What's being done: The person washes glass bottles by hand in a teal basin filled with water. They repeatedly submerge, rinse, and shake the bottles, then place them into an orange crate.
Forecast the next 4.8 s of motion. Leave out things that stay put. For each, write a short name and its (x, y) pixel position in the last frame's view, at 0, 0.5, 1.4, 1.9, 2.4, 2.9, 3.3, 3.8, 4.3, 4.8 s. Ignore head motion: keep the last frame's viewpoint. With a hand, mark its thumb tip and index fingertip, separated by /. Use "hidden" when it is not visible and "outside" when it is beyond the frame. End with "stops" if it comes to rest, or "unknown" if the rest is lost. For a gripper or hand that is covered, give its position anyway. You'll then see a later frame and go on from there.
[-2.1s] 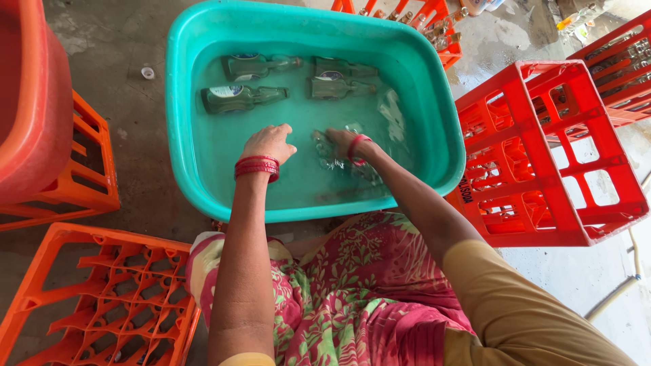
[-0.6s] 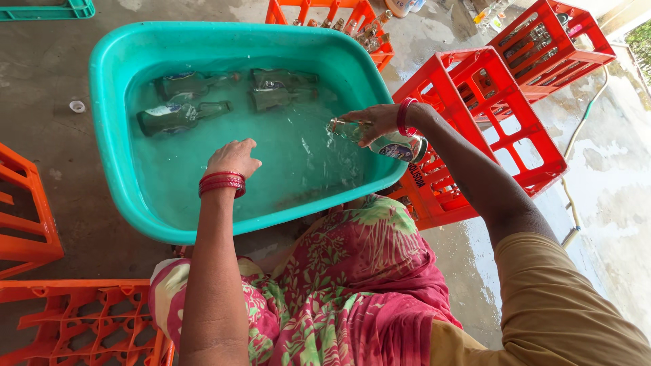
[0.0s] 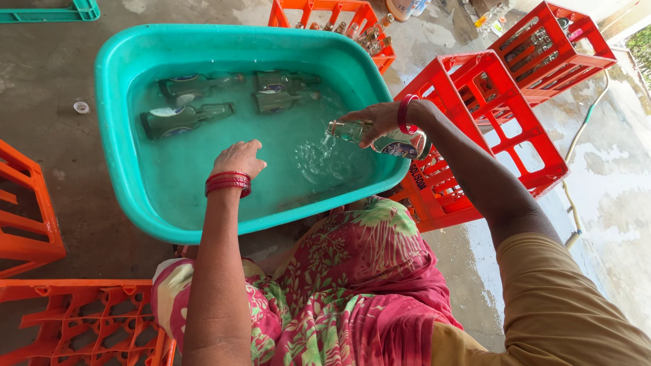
clear glass soda bottle with blue label: (378, 137) (381, 134) (382, 135) (383, 108) (227, 143) outside outside outside outside outside
clear glass soda bottle with blue label: (185, 119) (185, 119) (185, 119) (185, 119) (185, 119) (185, 119) (185, 119) (185, 119) (218, 146) (228, 164)
left hand: (261, 164)/(256, 146) (264, 162)/(259, 145) (271, 158)/(266, 139) (330, 120)/(333, 119) (217, 132)/(196, 107) outside outside outside (67, 299)/(57, 288) (193, 151)/(186, 138)
right hand: (361, 149)/(339, 119) (363, 145)/(341, 115) (365, 150)/(339, 122) (366, 139)/(336, 119) (249, 167)/(202, 116) (328, 162)/(307, 141) (342, 167)/(322, 151) (237, 135)/(219, 99) (245, 177)/(250, 163) (208, 200)/(189, 193)

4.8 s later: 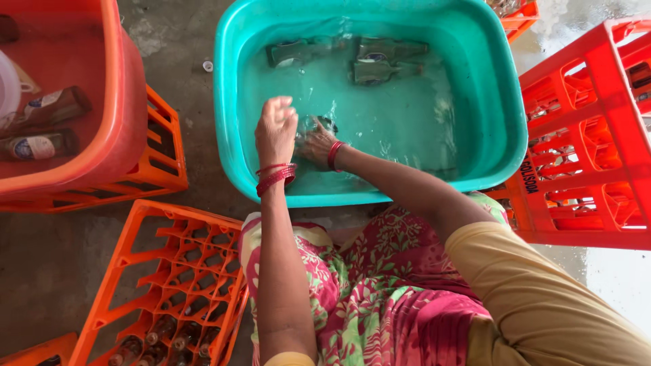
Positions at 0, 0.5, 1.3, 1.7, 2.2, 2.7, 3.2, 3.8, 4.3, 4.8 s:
clear glass soda bottle with blue label: (319, 132) (321, 124) (338, 105) (354, 100) (389, 91) (412, 97) stops
left hand: (292, 113)/(287, 100) (301, 111)/(295, 96) (327, 69)/(307, 53) (325, 65)/(301, 49) (356, 91)/(330, 75) (368, 102)/(336, 88) (373, 103)/(337, 85) (375, 105)/(340, 85) (374, 103)/(337, 84) (372, 101)/(335, 81)
right hand: (300, 160)/(285, 151) (328, 130)/(329, 111) (346, 139)/(343, 100) (383, 137)/(390, 86) (440, 103)/(448, 71) (464, 104)/(466, 77) (468, 103)/(468, 78) (469, 104)/(470, 79) (468, 106)/(469, 80) (463, 107)/(466, 80)

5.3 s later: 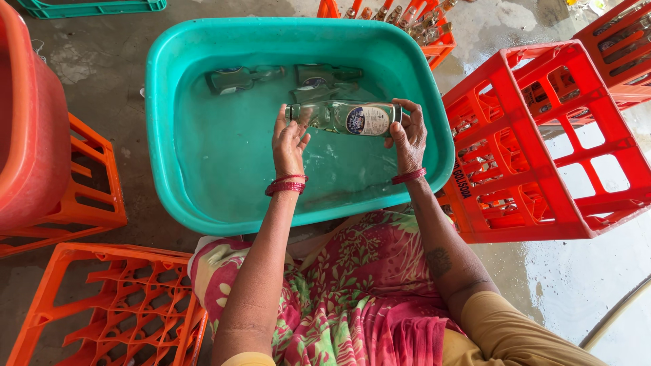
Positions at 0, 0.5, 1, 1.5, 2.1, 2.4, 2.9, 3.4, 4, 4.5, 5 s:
left hand: (292, 123)/(285, 105) (293, 116)/(296, 113) (289, 117)/(292, 110) (296, 116)/(303, 110) (297, 115)/(305, 113) (299, 114)/(299, 112) (305, 116)/(300, 101) (298, 116)/(303, 104) (301, 116)/(309, 110) stops
right hand: (395, 124)/(396, 101) (397, 115)/(388, 112) (381, 123)/(382, 105) (396, 123)/(392, 98) (397, 124)/(394, 99) (402, 120)/(390, 115) (377, 133)/(370, 115) (393, 113)/(379, 113) (408, 110)/(388, 105) (418, 112)/(399, 103) (420, 115)/(404, 100)

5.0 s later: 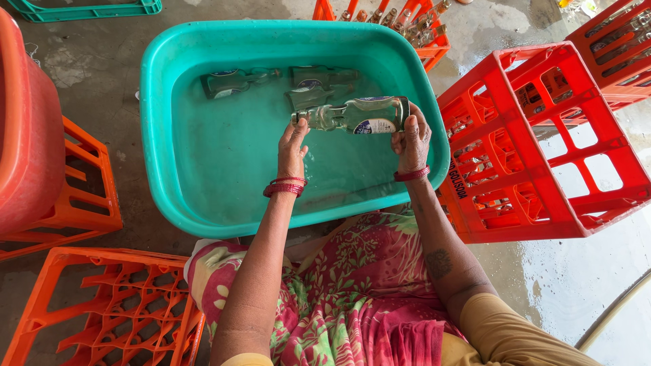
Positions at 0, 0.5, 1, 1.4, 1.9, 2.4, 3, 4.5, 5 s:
clear glass soda bottle with blue label: (351, 116) (349, 116) (346, 118) (345, 122) (340, 131) (331, 136) (274, 136) (287, 146) (292, 149)
left hand: (300, 122)/(306, 115) (296, 121)/(307, 117) (292, 120)/(305, 118) (290, 121)/(304, 117) (286, 124)/(301, 119) (278, 121)/(298, 111) (245, 103)/(241, 100) (268, 108)/(261, 108) (277, 110)/(269, 109)
right hand: (416, 117)/(399, 102) (407, 128)/(399, 99) (392, 132)/(401, 100) (386, 146)/(400, 105) (368, 165)/(390, 111) (356, 179)/(376, 125) (360, 135)/(362, 131) (285, 141)/(280, 119) (311, 128)/(306, 128)

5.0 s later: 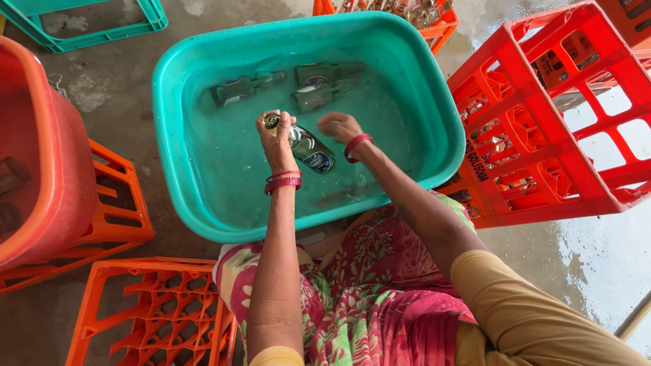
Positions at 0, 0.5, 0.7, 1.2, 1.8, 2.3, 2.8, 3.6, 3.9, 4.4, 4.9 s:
clear glass soda bottle with blue label: (302, 145) (291, 150) (280, 161) (233, 161) (277, 150) (283, 147) (263, 158) (270, 168) (277, 162) (269, 163) (284, 154)
left hand: (283, 109)/(276, 108) (262, 120)/(253, 122) (254, 135)/(243, 135) (209, 131)/(193, 136) (259, 118)/(244, 120) (259, 116)/(246, 117) (255, 153)/(249, 144) (253, 156)/(245, 152) (255, 148)/(247, 148) (252, 139)/(237, 148) (269, 135)/(263, 136)
right hand: (320, 122)/(315, 122) (309, 123)/(308, 100) (356, 127)/(362, 95) (364, 163)/(358, 146) (279, 112)/(267, 97) (297, 126)/(287, 109) (367, 148)/(377, 149) (260, 181)/(256, 150) (263, 170)/(269, 142) (317, 141)/(324, 137) (271, 171)/(274, 134)

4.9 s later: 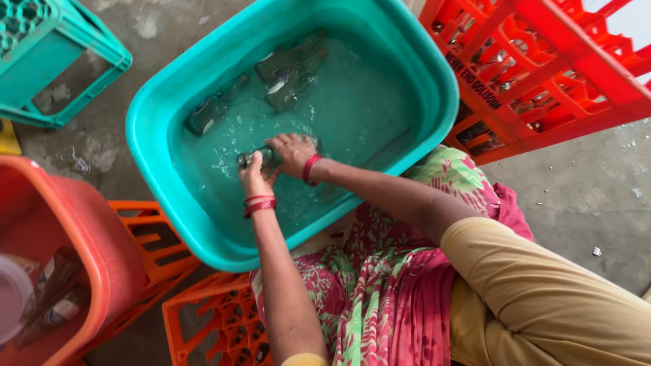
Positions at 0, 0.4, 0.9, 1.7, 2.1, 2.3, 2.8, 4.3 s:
clear glass soda bottle with blue label: (278, 154) (261, 149) (253, 144) (256, 151) (254, 153) (252, 150) (258, 150) (270, 142)
left hand: (256, 142)/(252, 143) (233, 139)/(227, 141) (199, 153)/(196, 129) (216, 140)/(219, 135) (221, 144)/(231, 139) (216, 146)/(221, 136) (224, 148)/(223, 136) (233, 136)/(231, 127)
right hand: (271, 175)/(261, 137) (285, 166)/(265, 147) (310, 113)/(292, 118) (316, 91)/(312, 96) (269, 168)/(246, 146) (274, 163)/(256, 148) (271, 121)/(268, 116) (294, 152)/(294, 128)

